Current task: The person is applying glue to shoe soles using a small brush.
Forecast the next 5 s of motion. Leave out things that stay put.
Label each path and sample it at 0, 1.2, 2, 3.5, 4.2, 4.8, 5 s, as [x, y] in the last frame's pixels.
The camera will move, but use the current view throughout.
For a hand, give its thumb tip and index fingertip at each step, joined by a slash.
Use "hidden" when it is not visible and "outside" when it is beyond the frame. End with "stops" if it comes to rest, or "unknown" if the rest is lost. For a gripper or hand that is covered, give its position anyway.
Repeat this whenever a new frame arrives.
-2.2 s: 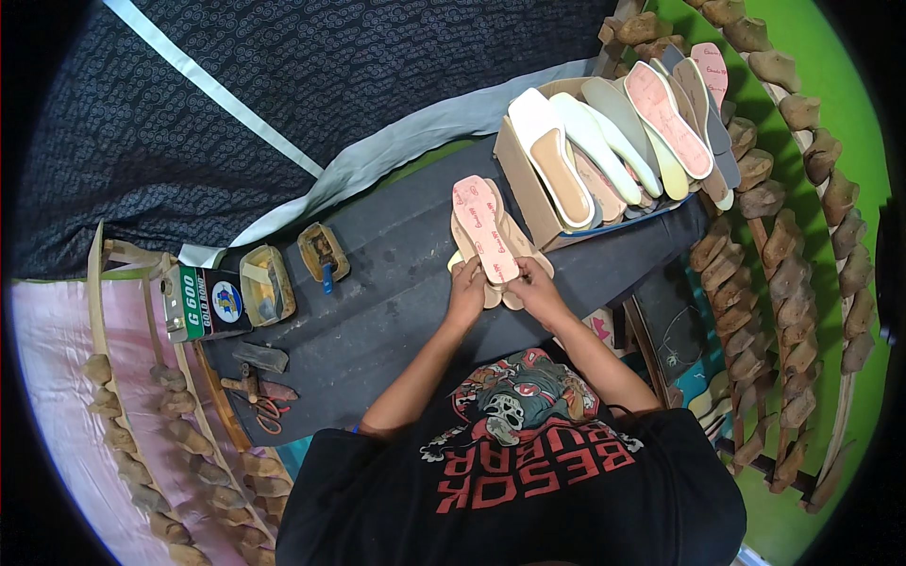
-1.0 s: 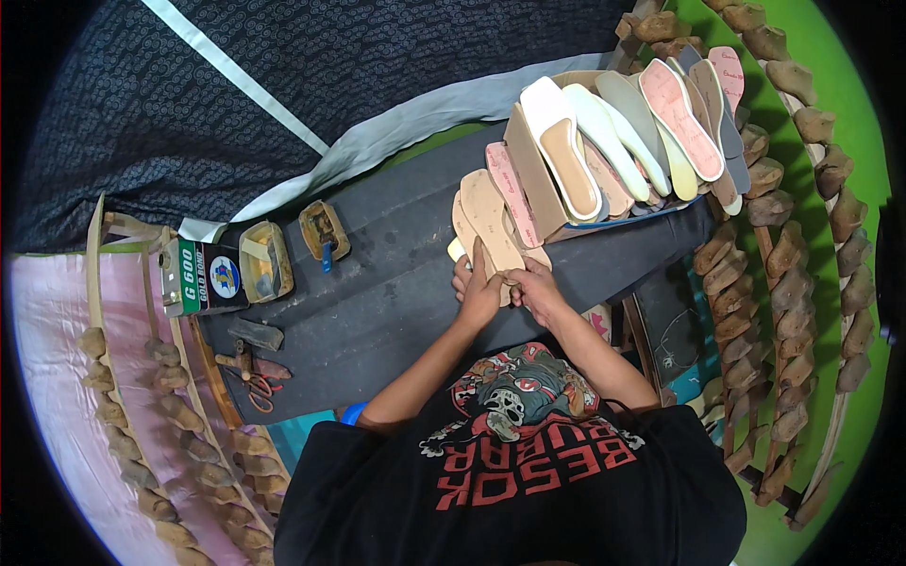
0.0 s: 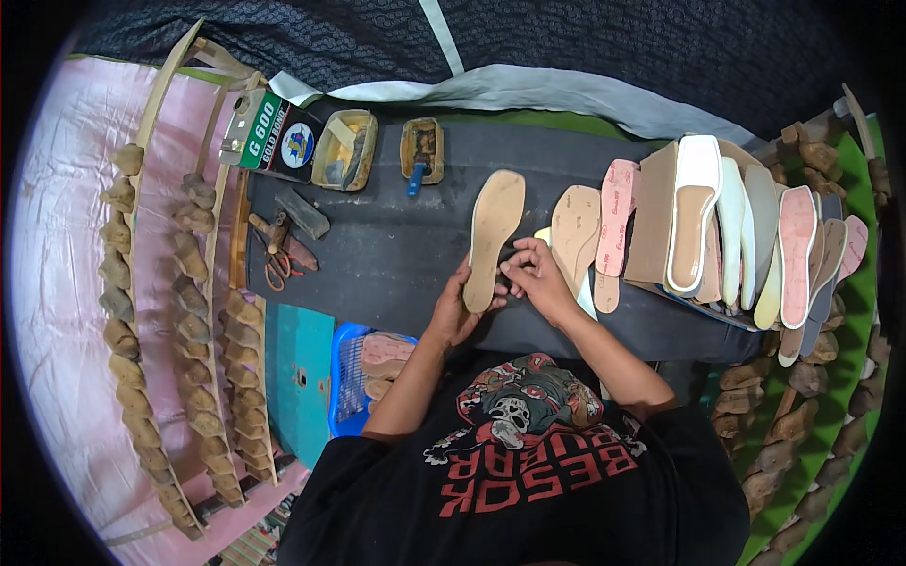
tan insole: [490, 239] [424, 255] [435, 253] [477, 245] [478, 240] [485, 246] [495, 245]
blue-handled glue brush: [416, 175] [430, 153] [442, 151] [503, 190] [492, 213] [510, 223] [538, 212]
left hand: [466, 267]/[487, 254] [407, 273]/[443, 269] [418, 271]/[454, 269] [453, 254]/[481, 270] [453, 250]/[483, 265] [460, 259]/[492, 272] [470, 258]/[502, 270]
right hand: [504, 267]/[515, 248] [448, 159]/[448, 146] [466, 150]/[468, 142] [527, 191]/[538, 185] [514, 213]/[524, 204] [525, 223]/[531, 213] [550, 214]/[554, 204]

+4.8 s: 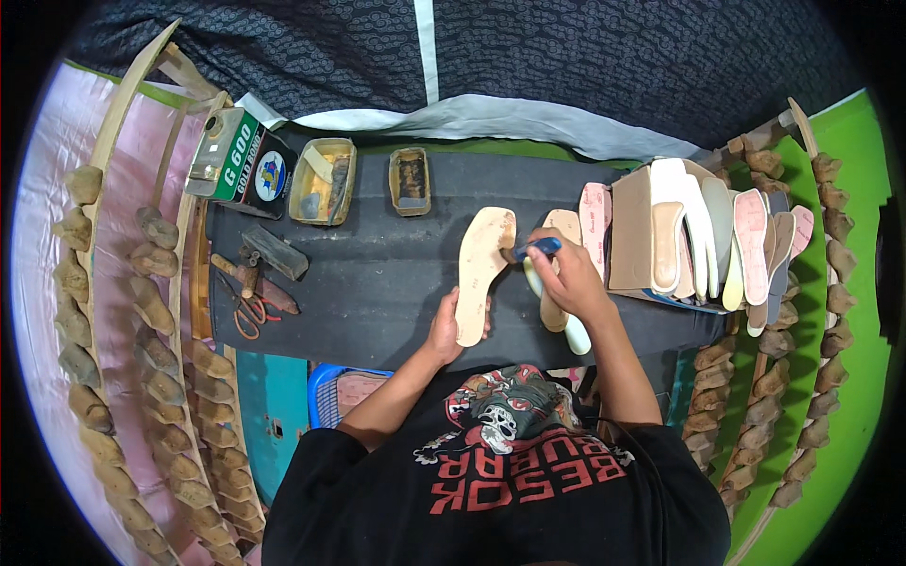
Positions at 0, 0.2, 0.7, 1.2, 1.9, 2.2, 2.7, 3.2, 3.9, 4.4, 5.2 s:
tan insole: [478, 273] [489, 271] [482, 275] [483, 280] [446, 282] [413, 289] [419, 287] [467, 279] [490, 289] stops
blue-handled glue brush: [531, 249] [552, 236] [530, 268] [512, 283] [475, 216] [428, 177] [449, 173] [498, 276] [538, 250] [537, 235] [528, 256]
left hand: [455, 287]/[487, 297] [466, 285]/[496, 294] [460, 294]/[493, 295] [461, 299]/[490, 300] [428, 302]/[460, 304] [394, 309]/[427, 311] [401, 305]/[431, 309] [444, 292]/[474, 303] [467, 304]/[498, 310] [470, 304]/[490, 302] [470, 298]/[488, 286]
right hand: [537, 248]/[540, 238] [557, 238]/[557, 228] [532, 274]/[533, 263] [515, 292]/[514, 276] [476, 221]/[477, 204] [428, 178]/[432, 170] [454, 177]/[456, 170] [502, 281]/[505, 267] [538, 267]/[538, 251] [539, 242]/[541, 228] [530, 266]/[534, 248]

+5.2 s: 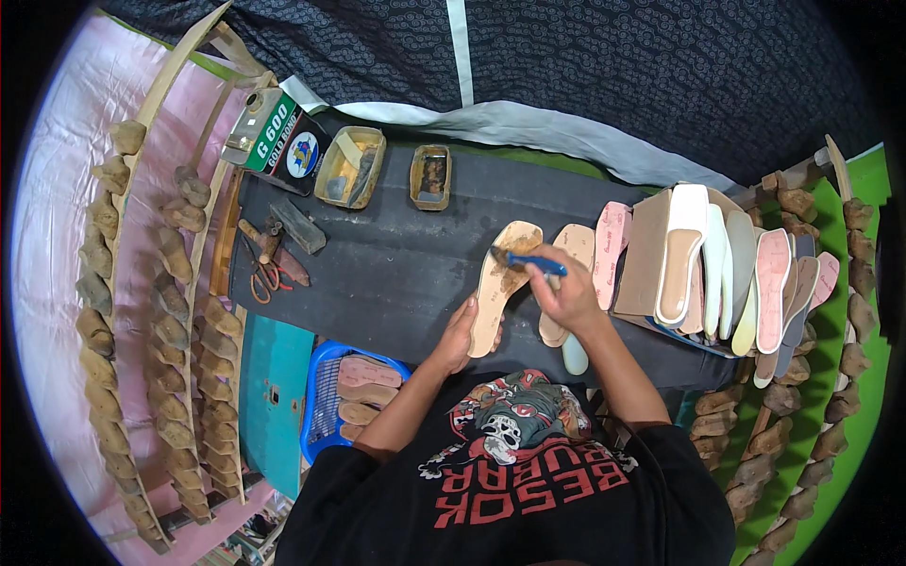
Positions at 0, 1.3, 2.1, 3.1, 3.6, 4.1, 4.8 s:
blue-handled glue brush: [528, 262] [523, 245] [527, 243] [546, 238] [540, 239] [554, 238] [560, 235]
left hand: [471, 296]/[493, 289] [468, 301]/[500, 310] stops
right hand: [529, 272]/[535, 255] [522, 256]/[526, 237] [525, 250]/[532, 237] [546, 241]/[552, 231] [540, 240]/[548, 229] [555, 235]/[563, 230] [559, 230]/[564, 228]

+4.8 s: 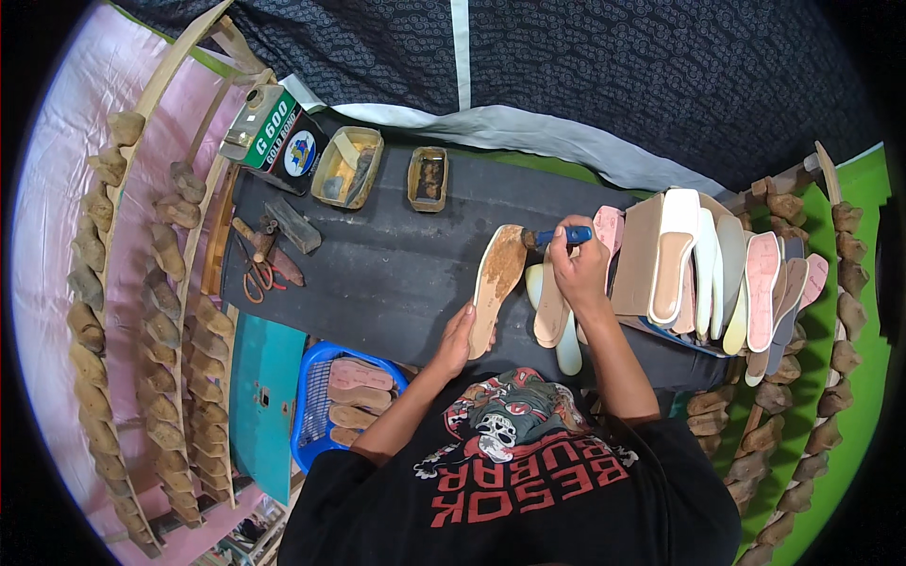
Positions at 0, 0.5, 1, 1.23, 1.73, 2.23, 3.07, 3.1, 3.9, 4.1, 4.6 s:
tan insole: [493, 289] [491, 289] [482, 288] [472, 288] [421, 294] [424, 285] [466, 290] [468, 291] [472, 278] stops
blue-handled glue brush: [556, 236] [541, 246] [542, 233] [516, 227] [447, 175] [466, 173] [493, 249] [499, 245] [470, 278] [487, 259] [476, 273]
left hand: [469, 304]/[492, 310] [466, 306]/[489, 309] [458, 304]/[485, 310] [448, 303]/[478, 311] [400, 309]/[432, 313] [402, 299]/[431, 302] [443, 299]/[473, 311] [444, 299]/[474, 311] [449, 293]/[476, 298] [449, 293]/[476, 292] [453, 292]/[480, 288]
right hand: [556, 232]/[560, 230] [541, 240]/[546, 237] [544, 228]/[550, 224] [514, 222]/[522, 218] [444, 177]/[452, 171] [467, 173]/[472, 170] [498, 244]/[504, 236] [503, 244]/[509, 236] [473, 288]/[476, 273] [489, 266]/[495, 254] [477, 280]/[484, 269]

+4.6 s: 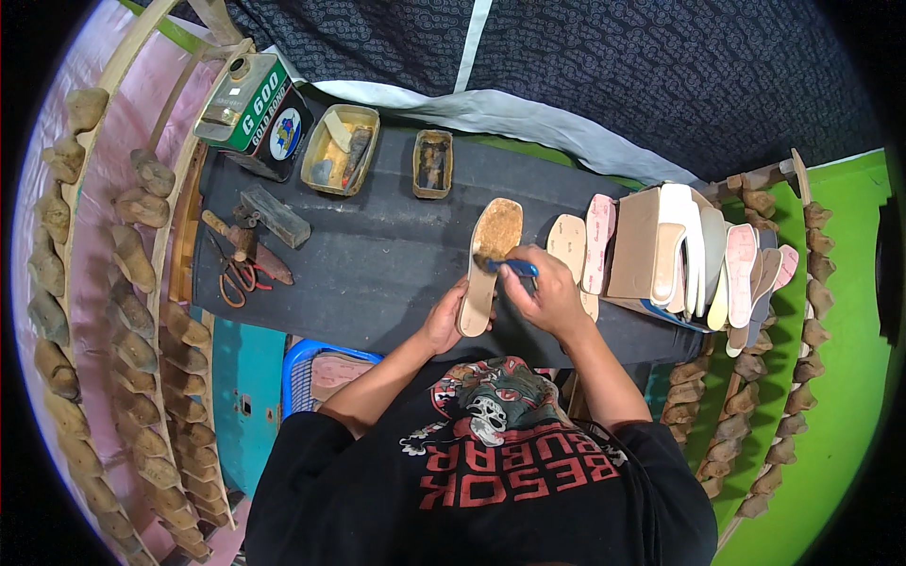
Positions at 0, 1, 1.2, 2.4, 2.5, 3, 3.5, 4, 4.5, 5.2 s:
tan insole: [486, 263] [470, 262] [455, 264] [445, 256] [453, 252] [473, 261] [475, 257] [475, 254] [482, 252] [487, 262]
blue-handled glue brush: [507, 265] [487, 248] [480, 228] [496, 226] [502, 237] [530, 250] [502, 295] [501, 313] [502, 328] [522, 267]
left hand: [463, 282]/[487, 276] [451, 285]/[469, 267] [436, 286]/[453, 267] [425, 271]/[448, 262] [428, 270]/[452, 261] [449, 281]/[472, 275] [454, 281]/[475, 271] [451, 277]/[472, 264] [456, 274]/[477, 266] [457, 284]/[481, 274]
right hand: [508, 272]/[514, 260] [490, 251]/[496, 239] [481, 229]/[487, 219] [503, 218]/[504, 216] [504, 234]/[507, 230] [534, 248]/[540, 240] [502, 304]/[505, 290] [502, 323]/[506, 309] [504, 336]/[506, 322] [520, 275]/[526, 262]

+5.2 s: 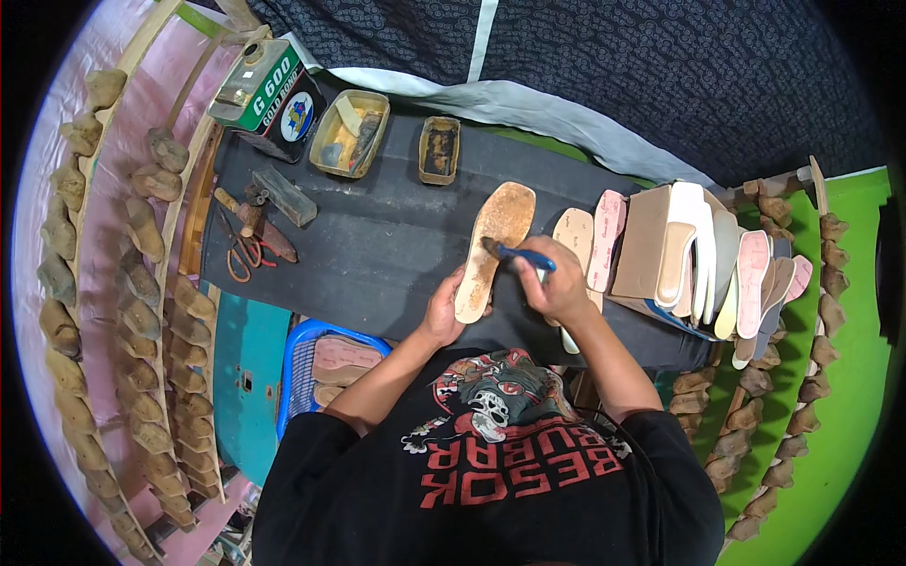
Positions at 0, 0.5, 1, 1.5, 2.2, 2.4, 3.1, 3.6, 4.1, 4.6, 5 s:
tan insole: [488, 250] [495, 251] [498, 255] [491, 251] [489, 250] [489, 243] [473, 248] [432, 245] [435, 241] [470, 223] [490, 230]
blue-handled glue brush: [518, 255] [521, 255] [519, 256] [507, 269] [515, 259] [501, 288] [497, 237] [461, 153] [462, 154] [487, 229] [499, 242]
left hand: [456, 271]/[482, 263] [458, 276]/[488, 260] [465, 278]/[491, 257] [452, 274]/[480, 252] [452, 276]/[480, 252] [453, 271]/[479, 243] [440, 271]/[465, 247] [404, 268]/[430, 254] [407, 262]/[432, 253] [441, 244]/[469, 231] [453, 245]/[478, 242]
right hand: [516, 263]/[523, 250] [519, 265]/[528, 251] [517, 264]/[524, 252] [505, 278]/[511, 262] [513, 266]/[519, 256] [501, 298]/[506, 286] [493, 242]/[502, 227] [459, 155]/[466, 149] [460, 154]/[467, 152] [492, 222]/[493, 225] [496, 246]/[502, 240]

